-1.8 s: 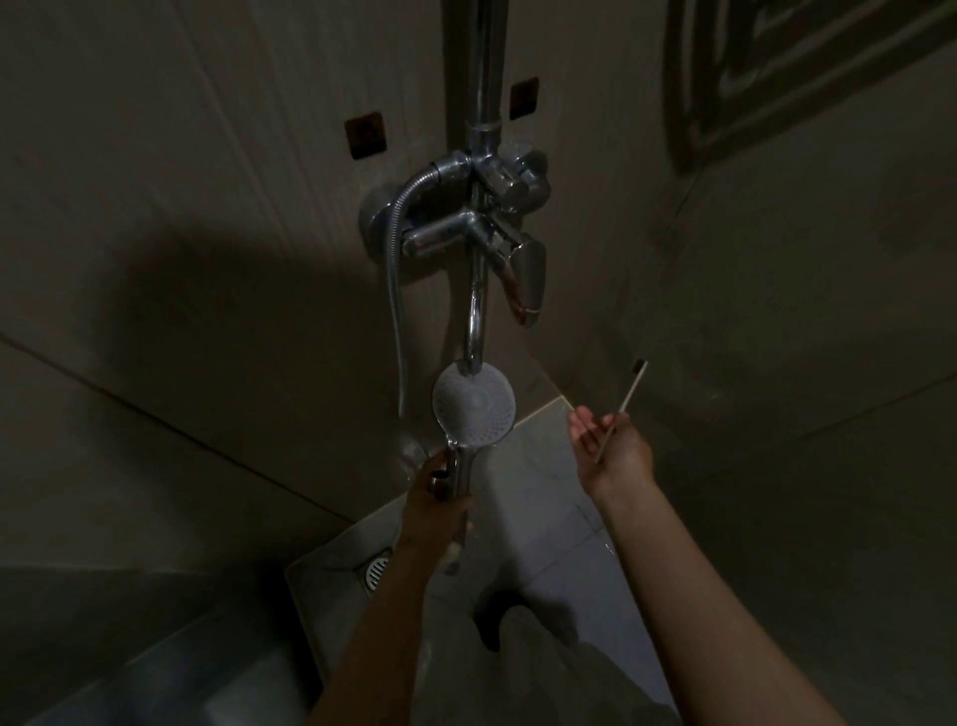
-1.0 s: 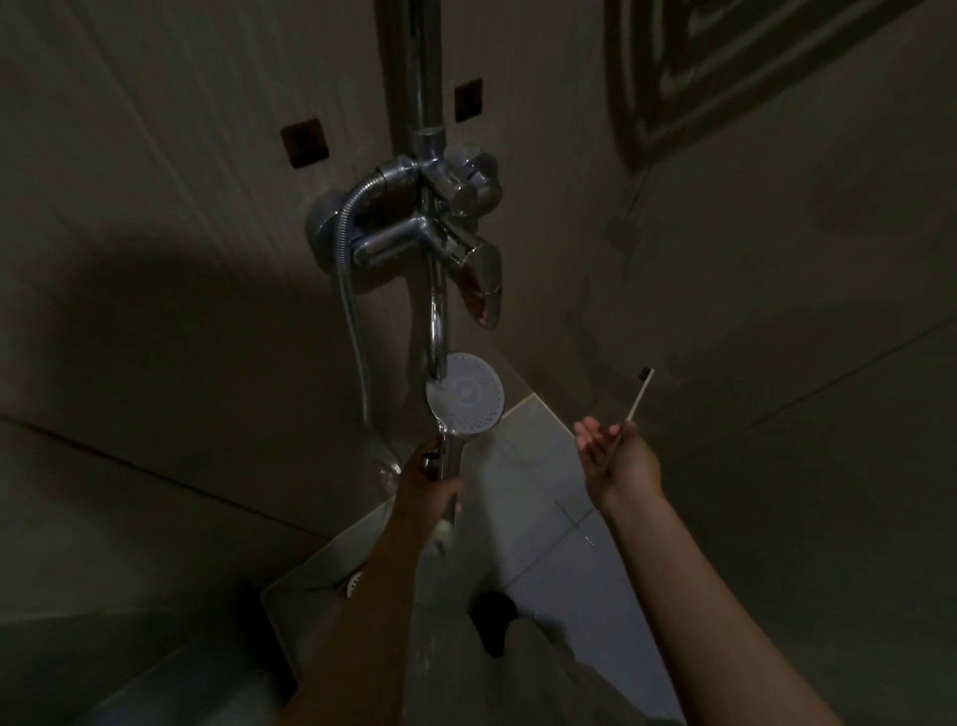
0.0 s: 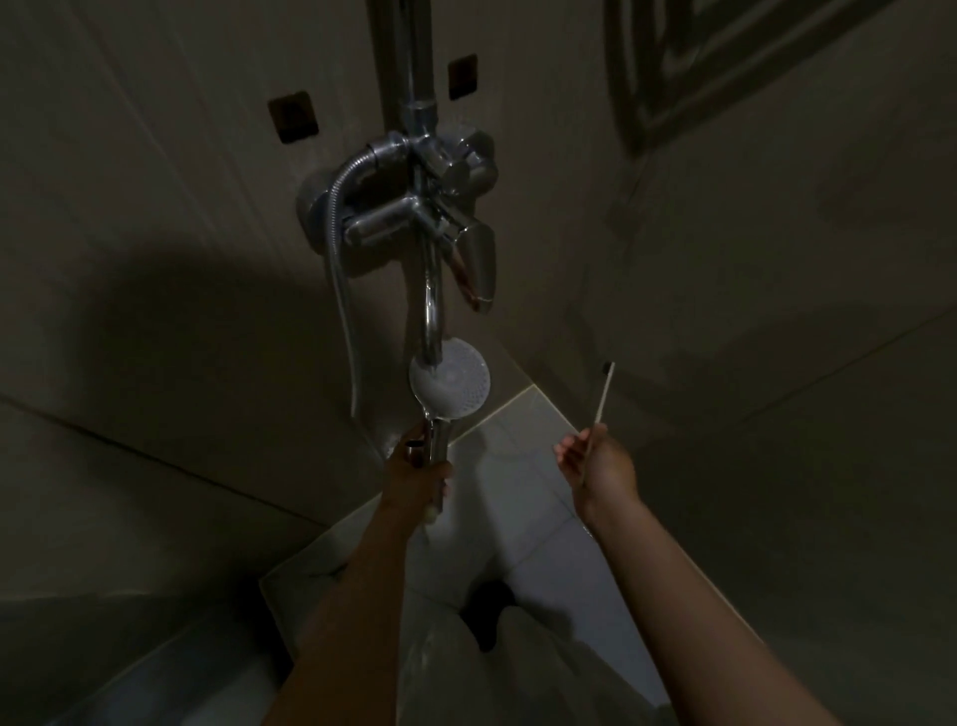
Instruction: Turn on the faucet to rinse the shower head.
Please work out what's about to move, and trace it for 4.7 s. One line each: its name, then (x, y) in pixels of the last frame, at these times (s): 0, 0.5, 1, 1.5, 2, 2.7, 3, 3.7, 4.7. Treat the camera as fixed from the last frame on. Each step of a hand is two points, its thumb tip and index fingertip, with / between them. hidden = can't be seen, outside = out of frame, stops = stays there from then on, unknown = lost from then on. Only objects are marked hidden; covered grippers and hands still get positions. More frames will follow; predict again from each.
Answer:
chrome handheld shower head: (447, 394) (443, 410) (444, 419) (442, 412) (438, 409) (432, 396) (430, 392) (424, 403) (450, 401)
white toothbrush with dark bristles: (600, 413) (466, 426) (473, 402) (449, 419) (493, 394) (494, 400) (466, 436) (478, 447) (551, 314)
flexible metal shower hose: (354, 397) (379, 399) (354, 409) (368, 398) stops
left hand: (447, 475)/(436, 445) (442, 492)/(429, 467) (440, 502)/(427, 458) (441, 497)/(432, 458) (437, 493)/(428, 452) (434, 472)/(421, 439) (434, 470)/(424, 444) (430, 483)/(419, 460) (448, 478)/(440, 447)
right hand: (594, 427)/(580, 436) (492, 447)/(477, 462) (492, 417)/(480, 427) (464, 434)/(457, 445) (503, 411)/(493, 425) (510, 418)/(503, 432) (484, 452)/(480, 467) (494, 463)/(488, 478) (547, 339)/(535, 348)

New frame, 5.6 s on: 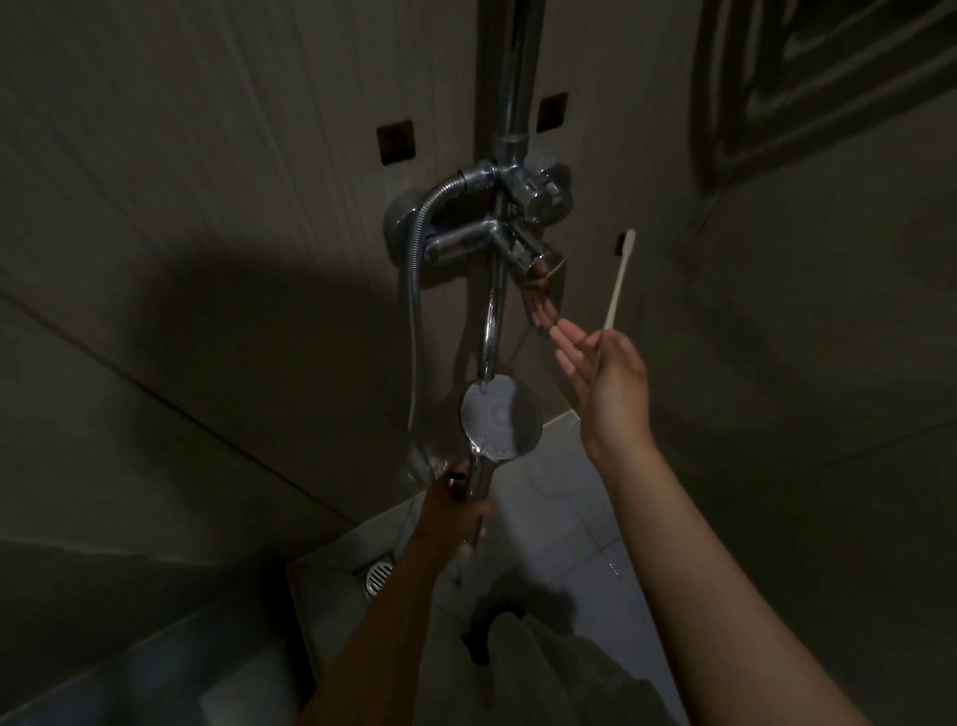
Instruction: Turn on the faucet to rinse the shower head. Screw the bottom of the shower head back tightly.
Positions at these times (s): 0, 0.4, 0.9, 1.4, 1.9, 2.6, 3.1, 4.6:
chrome handheld shower head: (495, 434) (487, 429) (479, 420) (487, 429) (527, 440) (731, 400) outside outside
white toothbrush with dark bristles: (613, 310) (602, 316) (592, 323) (608, 357) (673, 420) (770, 526) (943, 569) hidden
flexible metal shower hose: (413, 422) (413, 406) (414, 408) (411, 417) (416, 417) (426, 443) (484, 492) outside
left hand: (488, 506)/(485, 473) (480, 503)/(472, 478) (478, 502)/(465, 457) (480, 508)/(473, 467) (505, 524)/(504, 481) (658, 506)/(668, 420) (886, 606)/(932, 491) outside
right hand: (601, 334)/(590, 344) (586, 340)/(577, 348) (572, 345)/(567, 347) (595, 385)/(586, 379) (646, 451)/(641, 440) (740, 547)/(757, 512) (873, 592)/(875, 547) outside

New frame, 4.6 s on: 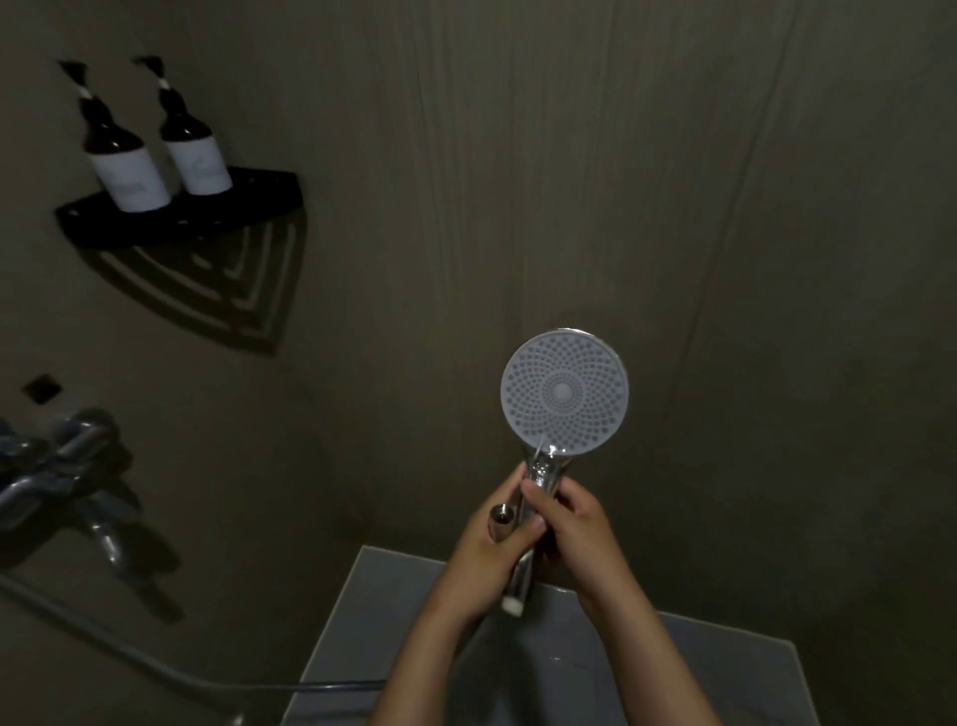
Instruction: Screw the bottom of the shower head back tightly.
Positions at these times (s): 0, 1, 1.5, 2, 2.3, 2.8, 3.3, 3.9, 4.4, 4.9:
chrome handheld shower head: (558, 419) (679, 338) (692, 419) (684, 425) (677, 425) (669, 445) (674, 452) (679, 451) (690, 450) (686, 436)
white toothbrush with dark bristles: hidden (613, 330) (604, 419) (605, 434) (585, 428) (586, 454) (596, 463) (595, 455) (602, 449) (603, 446)
flexible metal shower hose: (209, 686) (499, 453) outside outside outside outside outside outside outside outside
left hand: (544, 517)/(536, 459) (516, 464)/(510, 447) (487, 512)/(480, 525) (509, 533)/(508, 523) (492, 528)/(495, 524) (500, 548)/(494, 529) (502, 541)/(505, 548) (498, 537)/(507, 557) (507, 536)/(505, 527) (507, 532)/(509, 541)
right hand: (523, 487)/(514, 484) (593, 374)/(585, 390) (597, 436)/(590, 443) (598, 453)/(587, 449) (579, 452)/(570, 458) (576, 468)/(569, 470) (582, 480)/(578, 486) (589, 480)/(583, 485) (593, 468)/(586, 471) (595, 462)/(591, 469)

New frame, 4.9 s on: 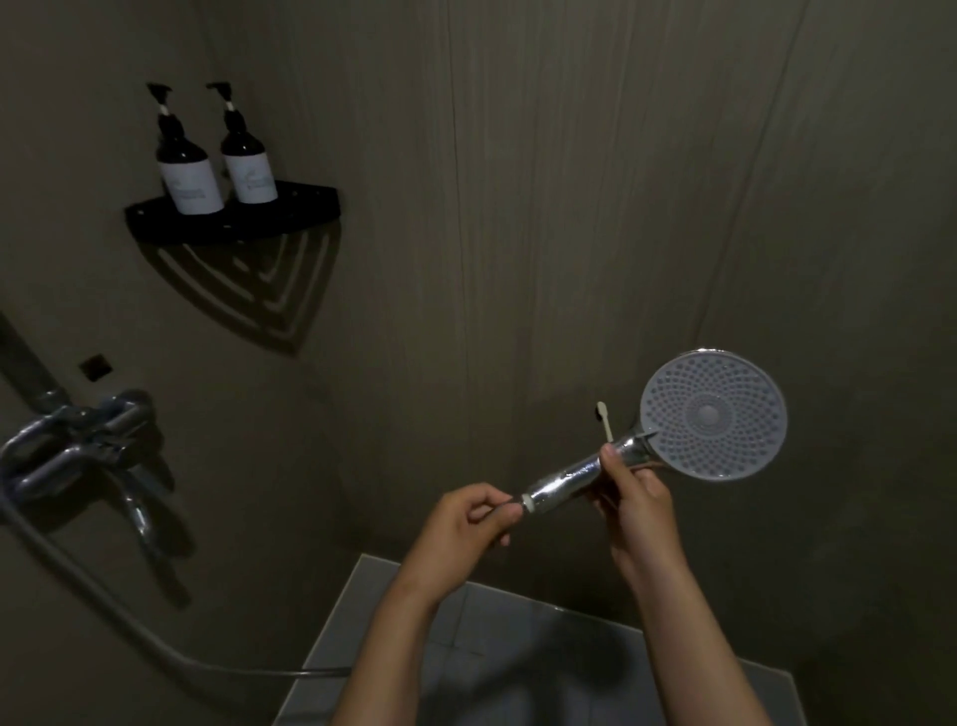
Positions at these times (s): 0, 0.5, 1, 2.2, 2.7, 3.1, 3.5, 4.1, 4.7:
chrome handheld shower head: (683, 427) (707, 420) (680, 423) (684, 428) (683, 433) (677, 429) (681, 440) stops
flexible metal shower hose: (188, 663) (165, 700) (193, 649) (203, 655) (183, 693) (200, 680) (195, 668) (196, 694) (207, 670)
left hand: (519, 509)/(521, 515) (488, 478)/(499, 508) (494, 482)/(502, 501) (513, 505)/(514, 495) (512, 492)/(512, 480) (517, 518)/(511, 496) (523, 507)/(515, 495) (527, 529)/(524, 500) (526, 523)/(525, 508)

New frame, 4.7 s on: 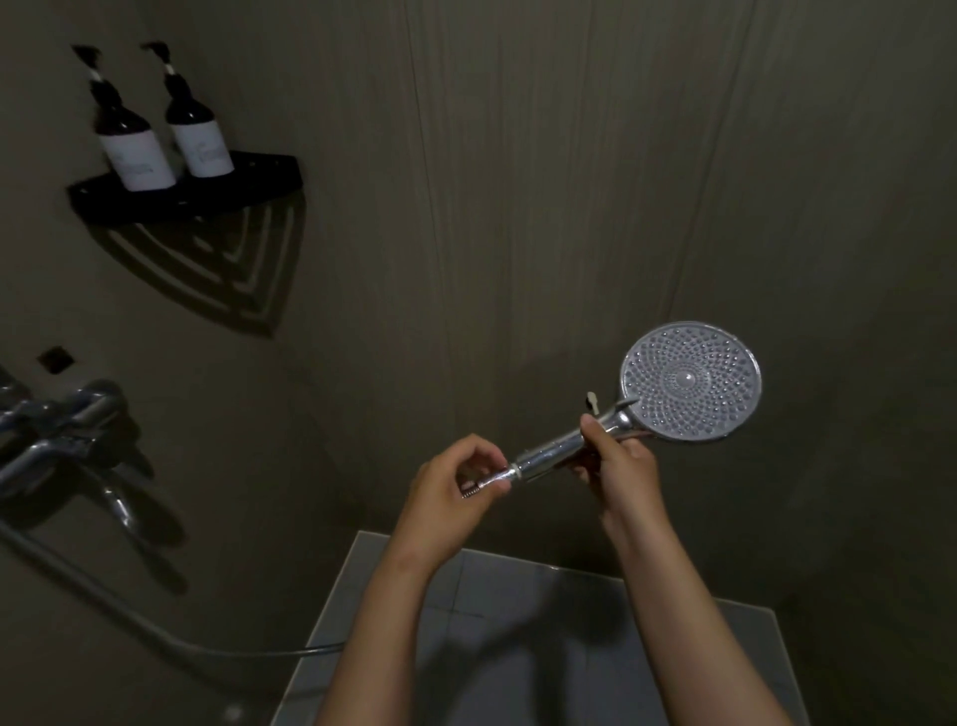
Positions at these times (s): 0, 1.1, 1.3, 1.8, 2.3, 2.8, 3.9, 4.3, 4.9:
chrome handheld shower head: (662, 395) (666, 399) (663, 400) (662, 390) (666, 392) (649, 378) (668, 371) (688, 375) (680, 380)
white toothbrush with dark bristles: (595, 407) (598, 412) (598, 415) (594, 408) (591, 403) (574, 398) (589, 382) (620, 381) (616, 388)
flexible metal shower hose: (191, 648) (187, 660) (190, 660) (175, 682) (184, 658) (189, 666) (180, 667) (185, 681) (187, 657)
left hand: (507, 485)/(505, 469) (503, 476)/(499, 484) (509, 491)/(497, 489) (505, 474)/(521, 496) (508, 502)/(496, 490) (494, 483)/(514, 530) (510, 483)/(510, 502) (530, 492)/(531, 489) (532, 494)/(528, 505)
right hand: (581, 418)/(582, 424) (582, 424)/(584, 430) (583, 426)/(586, 432) (580, 420)/(581, 426) (579, 417)/(578, 425) (567, 412)/(571, 422) (581, 398)/(580, 406) (597, 403)/(597, 414) (591, 407)/(592, 419)

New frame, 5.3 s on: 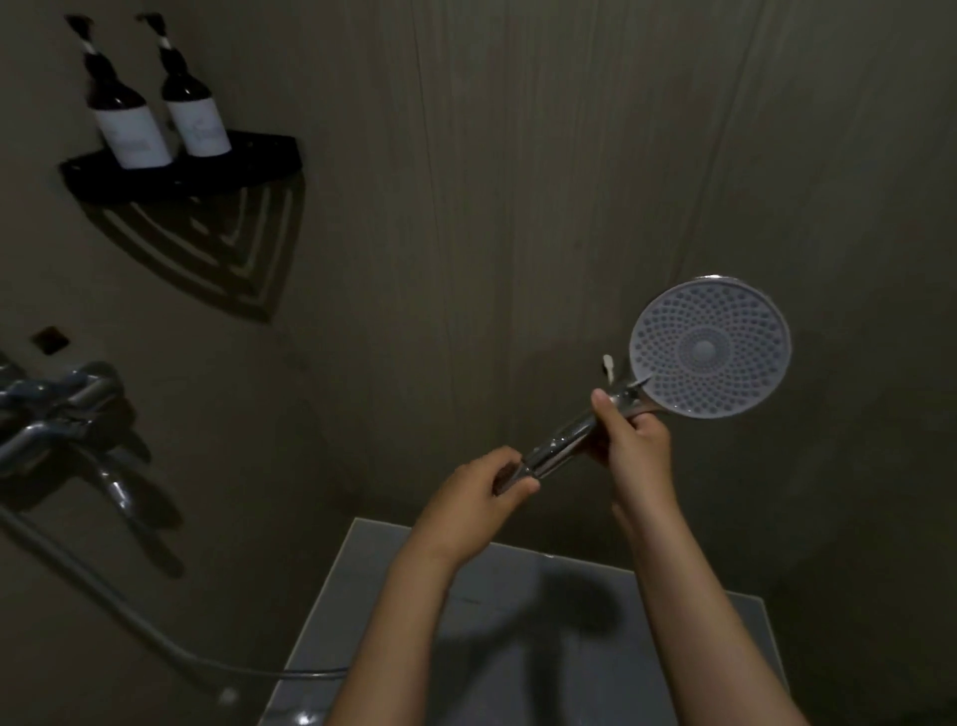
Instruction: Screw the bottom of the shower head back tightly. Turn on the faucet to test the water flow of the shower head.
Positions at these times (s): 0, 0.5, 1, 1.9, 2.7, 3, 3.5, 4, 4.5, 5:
chrome handheld shower head: (680, 365) (670, 358) (676, 354) (480, 296) (232, 237) (206, 253) (131, 273) (152, 276) (159, 276) (162, 275)
white toothbrush with dark bristles: (610, 373) (606, 367) (548, 355) (434, 331) (213, 336) (191, 330) (127, 339) (143, 351) stops
flexible metal shower hose: (197, 660) (200, 635) (228, 642) (234, 680) (124, 646) (63, 580) (91, 532) (158, 511) (101, 552) (104, 568)
chrome diverter knob: (93, 391) (93, 391) (93, 391) (93, 391) (93, 391) (93, 391) (74, 396) (67, 396) (82, 399) (71, 396)
left hand: (535, 478)/(529, 486) (535, 482)/(528, 503) (545, 470)/(535, 471) (438, 479)/(439, 479) (270, 434)/(260, 392) (214, 407)/(223, 400) (31, 399)/(79, 394) (44, 393)/(72, 369) (56, 386)/(65, 379) (42, 385)/(71, 367)
right hand: (594, 393)/(589, 404) (585, 393)/(586, 404) (596, 387)/(600, 405) (428, 379)/(429, 389) (233, 391)/(248, 404) (196, 378)/(206, 388) (133, 382)/(130, 382) (148, 381)/(145, 381) (153, 385)/(154, 387) (151, 384)/(159, 388)

